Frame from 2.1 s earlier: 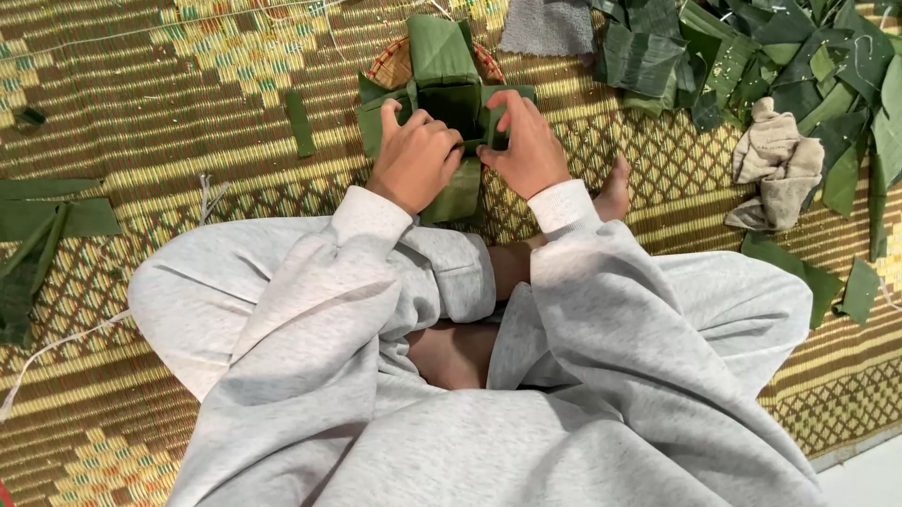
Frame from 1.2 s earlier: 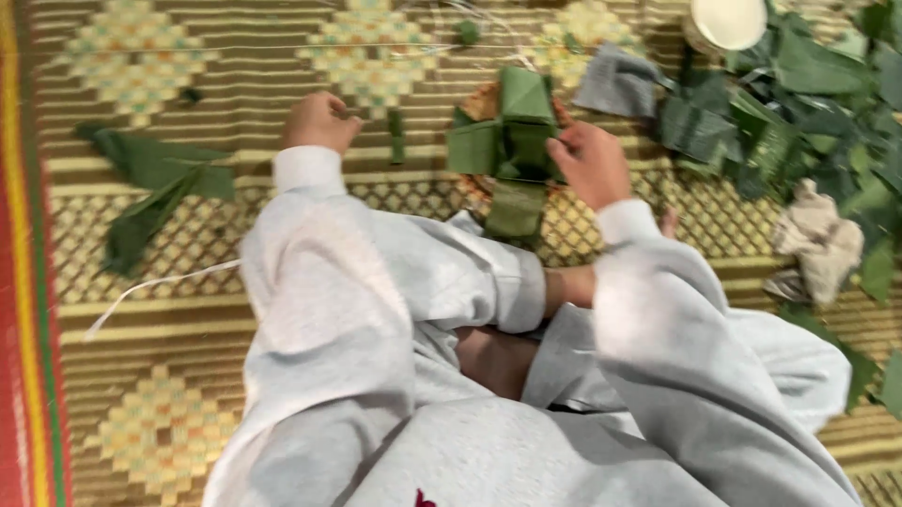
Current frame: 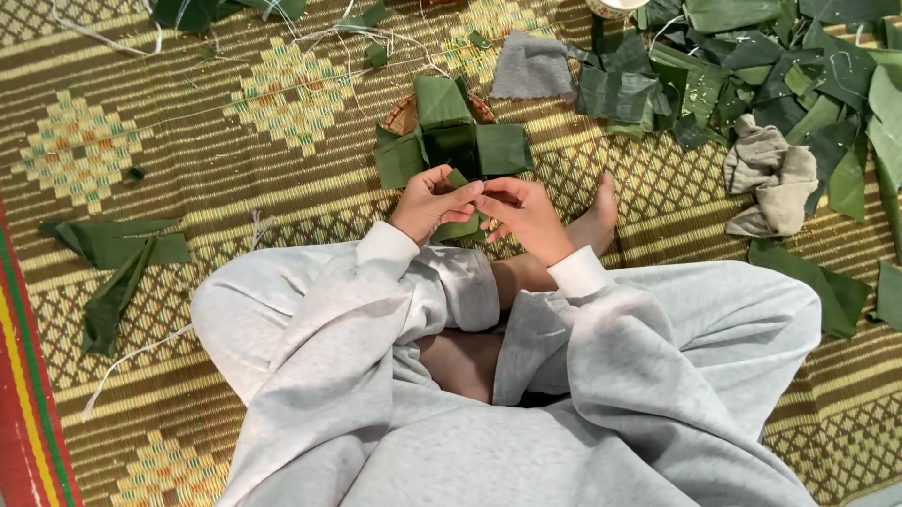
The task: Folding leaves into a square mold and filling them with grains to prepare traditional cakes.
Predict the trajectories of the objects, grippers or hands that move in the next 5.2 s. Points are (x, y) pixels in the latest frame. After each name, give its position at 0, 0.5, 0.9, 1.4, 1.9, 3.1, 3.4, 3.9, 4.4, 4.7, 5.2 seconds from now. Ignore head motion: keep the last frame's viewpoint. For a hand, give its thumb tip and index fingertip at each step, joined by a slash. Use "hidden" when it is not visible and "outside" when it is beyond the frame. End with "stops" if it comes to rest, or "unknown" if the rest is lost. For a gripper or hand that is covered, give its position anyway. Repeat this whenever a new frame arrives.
narrow green leaf strip: (462, 184) (506, 153) (479, 140) (458, 144) (452, 145) (446, 144) stops
left hand: (476, 190)/(467, 187) (460, 140)/(445, 119) (451, 162)/(440, 136) (454, 163)/(442, 149) (453, 167)/(441, 148) (437, 156)/(441, 136) (437, 153)/(436, 148) (434, 154)/(437, 142) (430, 159)/(433, 149) (436, 156)/(434, 144) (434, 154)/(431, 153)
right hand: (477, 202)/(477, 193) (506, 162)/(503, 151) (487, 153)/(489, 147) (470, 155)/(465, 149) (464, 153)/(459, 146) (457, 154)/(455, 145) (461, 156)/(462, 150) (459, 156)/(464, 155) (456, 150)/(463, 148) (458, 159)/(460, 143) (459, 161)/(452, 146)

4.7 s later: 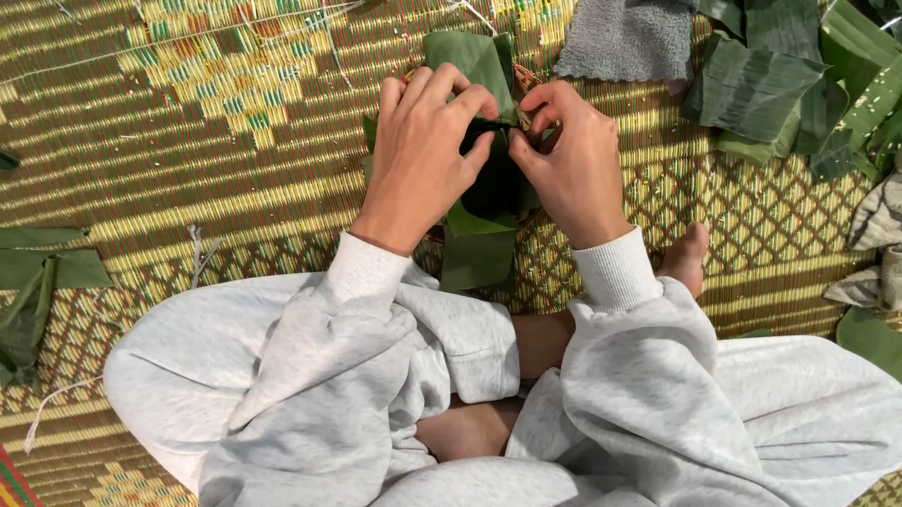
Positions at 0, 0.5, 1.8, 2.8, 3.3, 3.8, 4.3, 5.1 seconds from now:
left hand: (484, 132)/(483, 113) (481, 129)/(476, 128) (480, 133)/(472, 132) (481, 127)/(483, 105) (476, 130)/(487, 101) (451, 117)/(486, 74) (322, 34)/(311, 15) outside
right hand: (518, 140)/(527, 114) (522, 152)/(515, 127) (513, 144)/(532, 120) (518, 151)/(537, 110) (515, 142)/(521, 105) (510, 160)/(534, 83) outside (676, 283)/(686, 258)

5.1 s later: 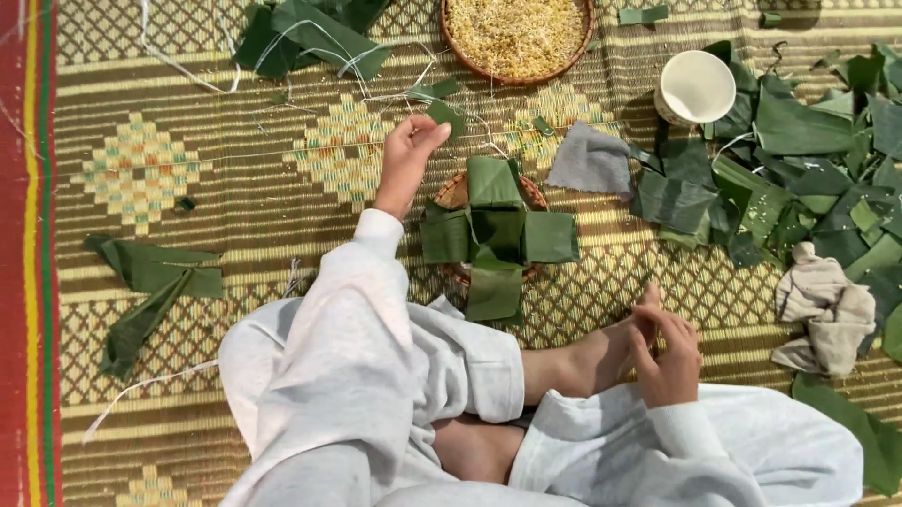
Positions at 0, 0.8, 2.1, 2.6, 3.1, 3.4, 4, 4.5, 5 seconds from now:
small green leaf piece: (434, 90) (451, 82) (373, 135) (421, 170) (449, 188) (460, 196) (463, 196) (462, 197) (465, 188)
small dark green leaf rectangle: (445, 117) (313, 151) stops
left hand: (449, 126)/(442, 126) (439, 87)/(445, 78) (362, 144)/(357, 128) (430, 178)/(428, 163) (439, 187)/(453, 176) (444, 196)/(456, 191) (446, 187)/(452, 184) (447, 201)/(455, 197) (453, 195)/(460, 187)
right hand: (632, 332)/(634, 311) (615, 326)/(619, 307) (618, 318)/(622, 299) (475, 200)/(488, 185) (467, 214)/(467, 200) (467, 216)/(467, 205) (482, 203)/(473, 193) (477, 208)/(471, 199) (480, 199)/(479, 180)

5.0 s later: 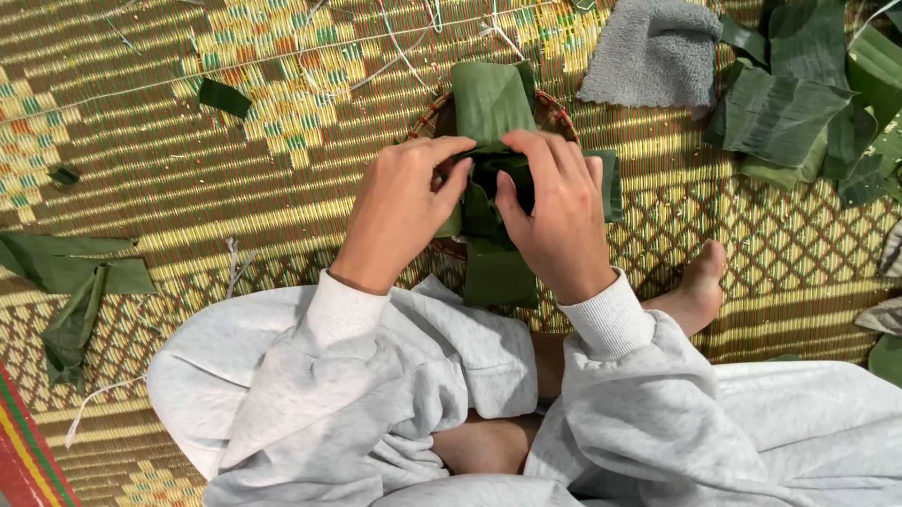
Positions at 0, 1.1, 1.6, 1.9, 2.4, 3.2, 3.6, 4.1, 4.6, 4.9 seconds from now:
small green leaf piece: (479, 154) (471, 174) (473, 173) (475, 176) (475, 178) (477, 174) (481, 177) (476, 180) (475, 188) (477, 189)
left hand: (460, 167)/(470, 149) (457, 169)/(458, 166) (460, 164)/(453, 150) (464, 178)/(456, 150) (456, 182)/(453, 152) (459, 196)/(464, 152) (471, 195)/(469, 152) (459, 184)/(463, 158) (462, 161)/(463, 150) (466, 158)/(462, 150)
right hand: (503, 172)/(501, 141) (505, 186)/(507, 174) (500, 184)/(497, 165) (496, 173)/(499, 165) (490, 203)/(499, 195) (488, 197)/(493, 193) (488, 203)/(496, 197) (486, 209)/(492, 200) (490, 224)/(497, 207) (493, 226)/(499, 210)

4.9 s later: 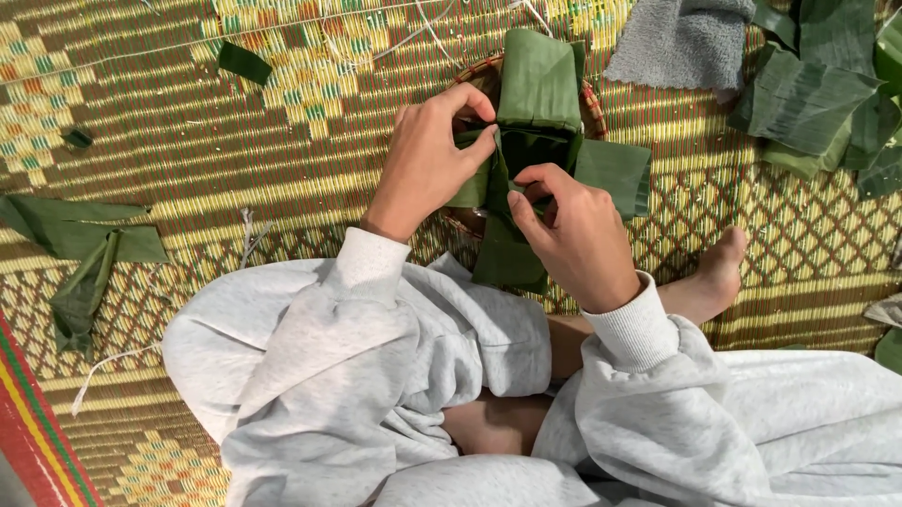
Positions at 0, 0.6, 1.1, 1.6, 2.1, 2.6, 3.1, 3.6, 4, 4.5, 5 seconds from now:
left hand: (491, 133)/(487, 124) (489, 145)/(492, 111) (489, 140)/(489, 122) (486, 150)/(487, 125) (490, 141)/(489, 130) (488, 145)/(488, 126) (487, 147)/(487, 124) (489, 147)/(493, 122) (507, 139)/(508, 117) (513, 135)/(512, 106) (500, 106)/(494, 72)
right hand: (517, 201)/(523, 185) (519, 205)/(524, 184) (516, 208)/(522, 196) (515, 211)/(523, 208) (516, 212)/(524, 209) (511, 216)/(519, 213) (494, 208)/(512, 166) (498, 220)/(517, 176) (593, 279)/(605, 234) (634, 351)/(636, 338) (623, 328)/(627, 327)

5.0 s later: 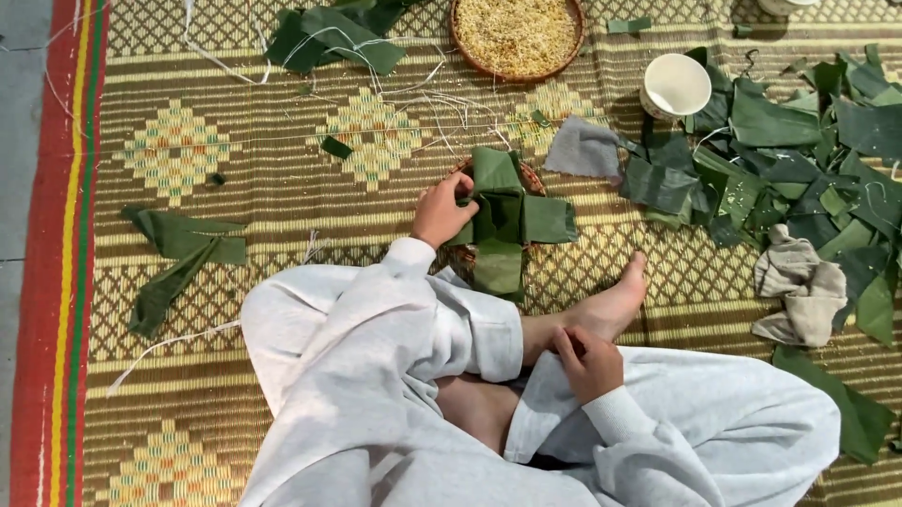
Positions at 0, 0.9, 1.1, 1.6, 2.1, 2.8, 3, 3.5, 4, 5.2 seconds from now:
small dark green leaf rectangle: (335, 146) (335, 146) (335, 146) (335, 146) (335, 146) (335, 146) (335, 146) (335, 146) (378, 122) (533, 257)
left hand: (473, 207)/(470, 193) (471, 198)/(469, 189) (475, 194)/(473, 187) (476, 192)/(475, 182) (474, 189)/(473, 181) (474, 190)/(474, 182) (476, 189)/(476, 182) (377, 132)/(369, 116) (366, 120)/(374, 121) (531, 267)/(536, 246)
right hand: (555, 333)/(562, 342) (561, 329)/(567, 333) (562, 327)/(567, 327) (558, 324)/(562, 329) (557, 321)/(564, 328) (563, 324)/(571, 328) (566, 325)/(571, 330) (568, 325)/(577, 335) (568, 321)/(577, 326) (542, 271)/(541, 255)

